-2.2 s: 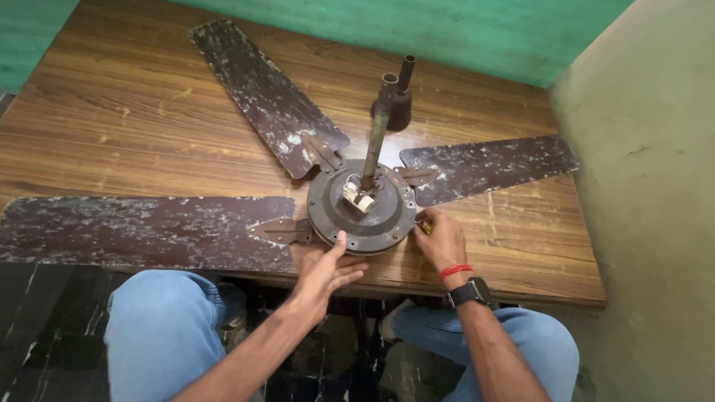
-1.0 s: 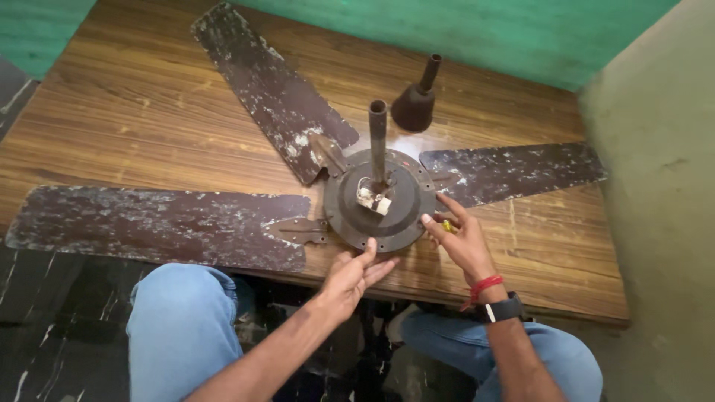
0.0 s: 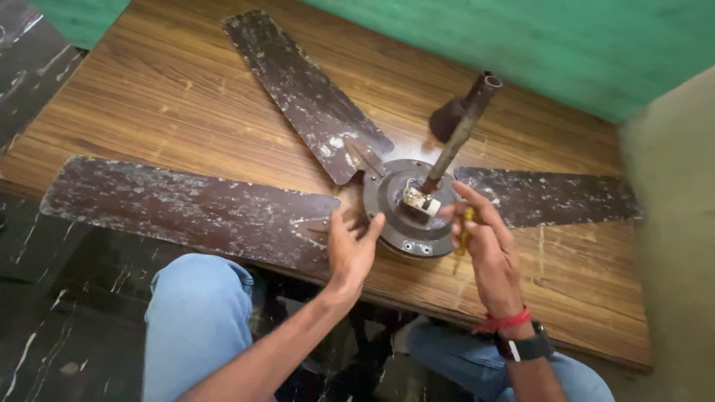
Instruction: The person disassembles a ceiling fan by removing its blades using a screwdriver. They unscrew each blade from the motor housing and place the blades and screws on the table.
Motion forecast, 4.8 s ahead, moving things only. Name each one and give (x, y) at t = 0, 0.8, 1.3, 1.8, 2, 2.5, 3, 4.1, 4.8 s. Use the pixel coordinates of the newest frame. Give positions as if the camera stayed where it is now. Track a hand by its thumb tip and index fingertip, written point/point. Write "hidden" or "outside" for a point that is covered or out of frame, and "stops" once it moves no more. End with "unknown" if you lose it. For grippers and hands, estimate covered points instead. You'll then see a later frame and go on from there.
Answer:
round fan motor housing with downrod: (417, 205) (407, 212) (401, 214) (400, 215) (399, 215) stops
yellow-handled screwdriver: (466, 227) (383, 150) (381, 154) (377, 156) (377, 156) (379, 156) (370, 156) (373, 156) (375, 152)
brown fan blade with chipped paint: (309, 98) (292, 97) stops
left hand: (382, 217)/(350, 202) (368, 195)/(365, 178) (370, 198)/(365, 172) stops
right hand: (472, 225)/(456, 189) (389, 140)/(385, 124) (387, 145)/(381, 130) (381, 143)/(379, 129) (382, 143)/(380, 129) (382, 143)/(380, 129) (371, 143)/(370, 119) (380, 141)/(383, 130) (385, 137)/(385, 125)

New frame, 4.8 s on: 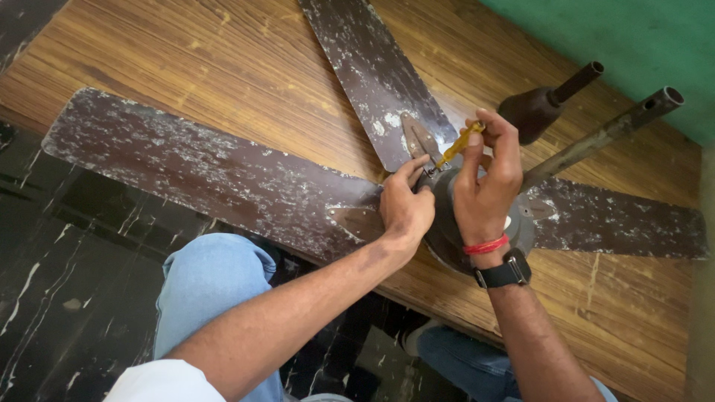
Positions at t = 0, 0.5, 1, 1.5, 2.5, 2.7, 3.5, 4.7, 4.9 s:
right hand: (475, 130)/(478, 115) (476, 130)/(478, 117) (476, 132)/(479, 115) (479, 131)/(477, 116) (467, 133)/(476, 117) (471, 133)/(476, 116) (462, 135)/(469, 116) stops

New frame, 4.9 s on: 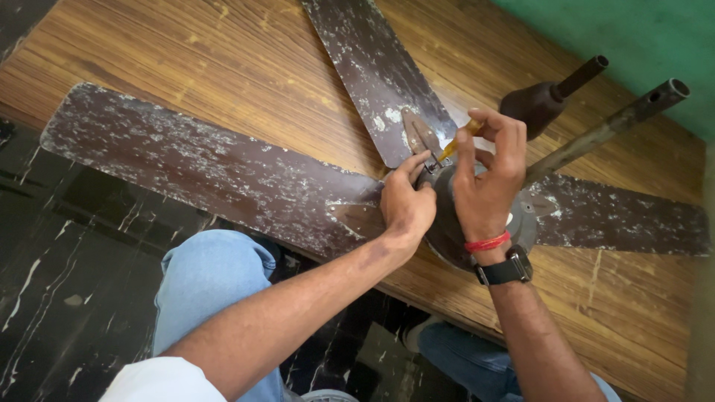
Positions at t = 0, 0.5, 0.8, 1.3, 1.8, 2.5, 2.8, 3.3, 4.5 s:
right hand: (464, 131)/(473, 113) (471, 130)/(478, 110) (465, 131)/(476, 113) (467, 132)/(475, 115) (472, 131)/(478, 116) (478, 128)/(482, 113) (473, 130)/(476, 117) stops

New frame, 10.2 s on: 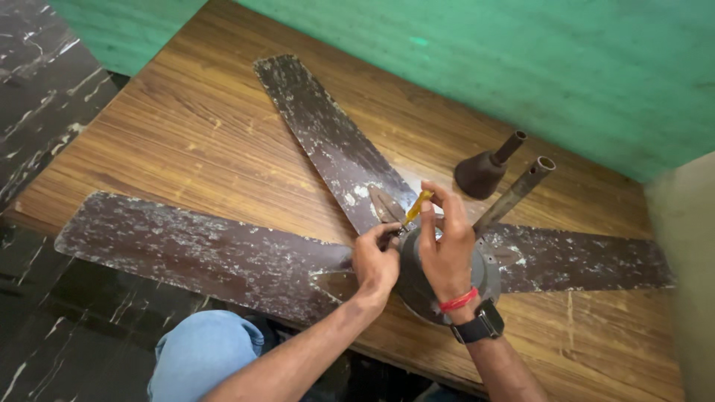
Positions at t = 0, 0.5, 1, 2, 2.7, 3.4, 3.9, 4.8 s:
round fan motor housing with downrod: (425, 270) (425, 273) (424, 272) (431, 275) (441, 274) stops
yellow-handled screwdriver: (416, 209) (414, 213) (414, 214) (417, 225) (481, 282) (483, 344) (557, 331) (520, 328)
small metal screw: (399, 231) (397, 233) (397, 231) (398, 236) (391, 232) (444, 325) (533, 319) (492, 326)
left hand: (397, 240)/(399, 225) (394, 236)/(397, 223) (394, 236)/(399, 224) (397, 238)/(399, 232) (390, 228)/(389, 229) (436, 314)/(432, 319) (447, 328)/(442, 328) (392, 289)/(390, 281)
right hand: (425, 204)/(426, 184) (424, 205)/(427, 188) (424, 208)/(426, 190) (435, 224)/(439, 206) (453, 273)/(466, 269) (452, 336)/(457, 310) (535, 321)/(534, 310) (500, 328)/(506, 318)

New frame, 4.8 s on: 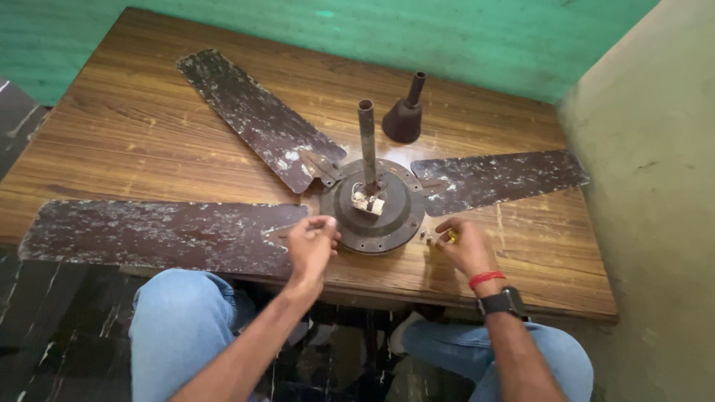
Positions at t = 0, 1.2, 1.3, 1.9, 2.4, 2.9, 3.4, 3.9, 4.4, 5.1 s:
round fan motor housing with downrod: (372, 205) (380, 204) (381, 206) (376, 202) (378, 204) (378, 210) (381, 205) (383, 201) (382, 192) (381, 188)
yellow-handled screwdriver: (450, 237) (439, 238) (440, 239) (430, 239) (423, 246) (428, 249) (439, 232) (440, 239) (446, 242) (432, 189)
brown fan blade with chipped paint: (261, 119) (195, 109) (195, 108) (200, 105) stops
left hand: (333, 223)/(331, 220) (267, 166)/(267, 164) (269, 168)/(269, 165) (350, 211)/(334, 194) (360, 235)/(345, 197) (364, 241)/(346, 195) (361, 247)/(342, 189) (362, 237)/(344, 189) (391, 226)/(344, 172) (406, 218)/(377, 158)
right hand: (435, 241)/(439, 232) (425, 236)/(420, 242) (424, 236)/(420, 243) (412, 236)/(411, 240) (408, 240)/(417, 240) (410, 245)/(415, 242) (426, 226)/(428, 217) (422, 233)/(426, 228) (426, 238)/(426, 235) (424, 194)/(418, 165)

